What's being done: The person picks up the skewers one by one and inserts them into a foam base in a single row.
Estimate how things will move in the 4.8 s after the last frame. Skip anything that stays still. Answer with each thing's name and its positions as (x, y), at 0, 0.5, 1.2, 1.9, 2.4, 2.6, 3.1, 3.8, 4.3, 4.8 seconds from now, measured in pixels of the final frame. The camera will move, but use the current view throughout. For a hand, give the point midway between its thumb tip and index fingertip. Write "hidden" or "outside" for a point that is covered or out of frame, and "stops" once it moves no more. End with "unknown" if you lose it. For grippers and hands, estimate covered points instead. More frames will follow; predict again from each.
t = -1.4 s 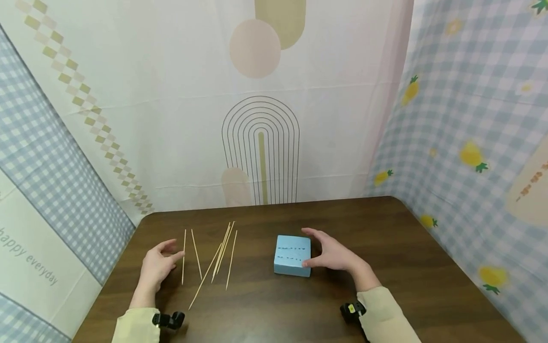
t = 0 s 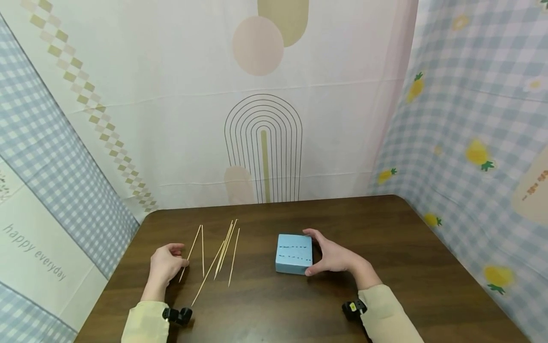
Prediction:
thin bamboo skewer: (190, 252) (183, 251) (185, 228) (226, 215) (255, 217) (265, 217) (292, 217) (301, 219) (303, 221) (303, 224)
left hand: (188, 255) (184, 252) (193, 229) (234, 218) (263, 220) (273, 222) (299, 225) (309, 228) stops

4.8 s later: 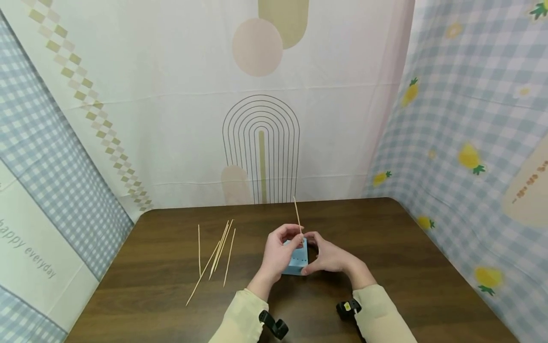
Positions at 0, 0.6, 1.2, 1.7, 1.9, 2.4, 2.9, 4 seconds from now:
thin bamboo skewer: (300, 224) (307, 229) (308, 232) (308, 236) (308, 237) stops
left hand: (305, 232) (310, 237) (310, 238) (311, 242) (312, 244) (313, 246) (312, 246) (309, 243)

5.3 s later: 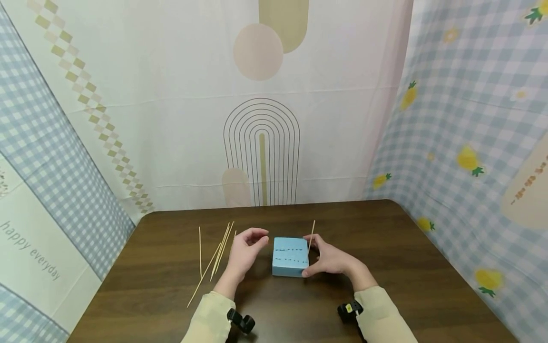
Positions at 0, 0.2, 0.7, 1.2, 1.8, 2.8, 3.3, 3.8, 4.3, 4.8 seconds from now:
thin bamboo skewer: (200, 252) (200, 252) (200, 252) (200, 252) (200, 252) (198, 253) (200, 255) (198, 252) (195, 246) (195, 235)
left hand: (270, 236) (263, 238) (225, 236) (207, 241) (205, 247) (203, 250) (201, 252) (197, 249) (196, 243) (197, 234)

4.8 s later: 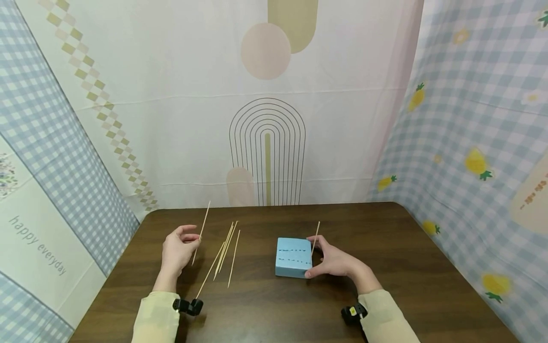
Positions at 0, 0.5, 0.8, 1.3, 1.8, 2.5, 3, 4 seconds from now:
thin bamboo skewer: (201, 232) (196, 227) (194, 224) (197, 218) (213, 211) (257, 214) (279, 214) (304, 228)
left hand: (201, 233) (199, 231) (199, 226) (203, 224) (220, 216) (263, 221) (285, 222) (308, 236)

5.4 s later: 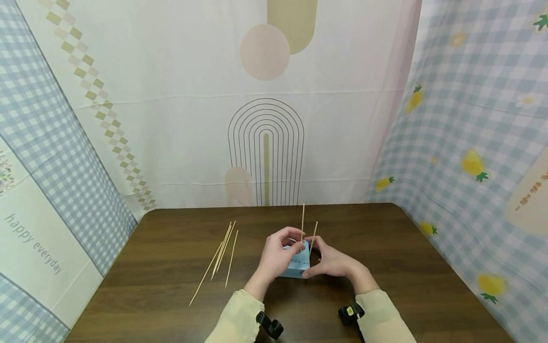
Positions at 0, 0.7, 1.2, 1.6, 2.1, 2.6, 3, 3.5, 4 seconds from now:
left hand: (306, 239) (306, 248) (306, 250) (306, 252) (306, 251) (306, 249) (306, 249) (306, 248) (301, 244)

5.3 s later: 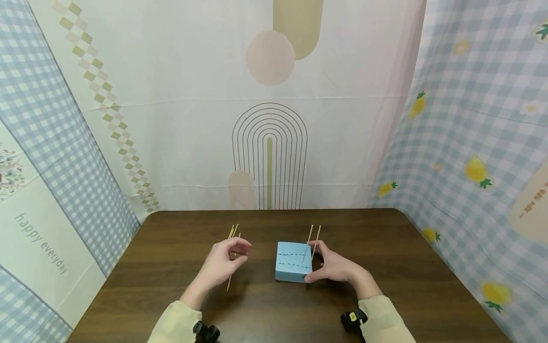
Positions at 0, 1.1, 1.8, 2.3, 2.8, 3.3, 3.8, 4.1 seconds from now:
thin bamboo skewer: (207, 276) (207, 276) (207, 277) (207, 277) (207, 276) (206, 274) (203, 268) (201, 258)
left hand: (251, 252) (217, 264) (215, 268) (214, 269) (213, 269) (209, 265) (207, 262) (206, 258)

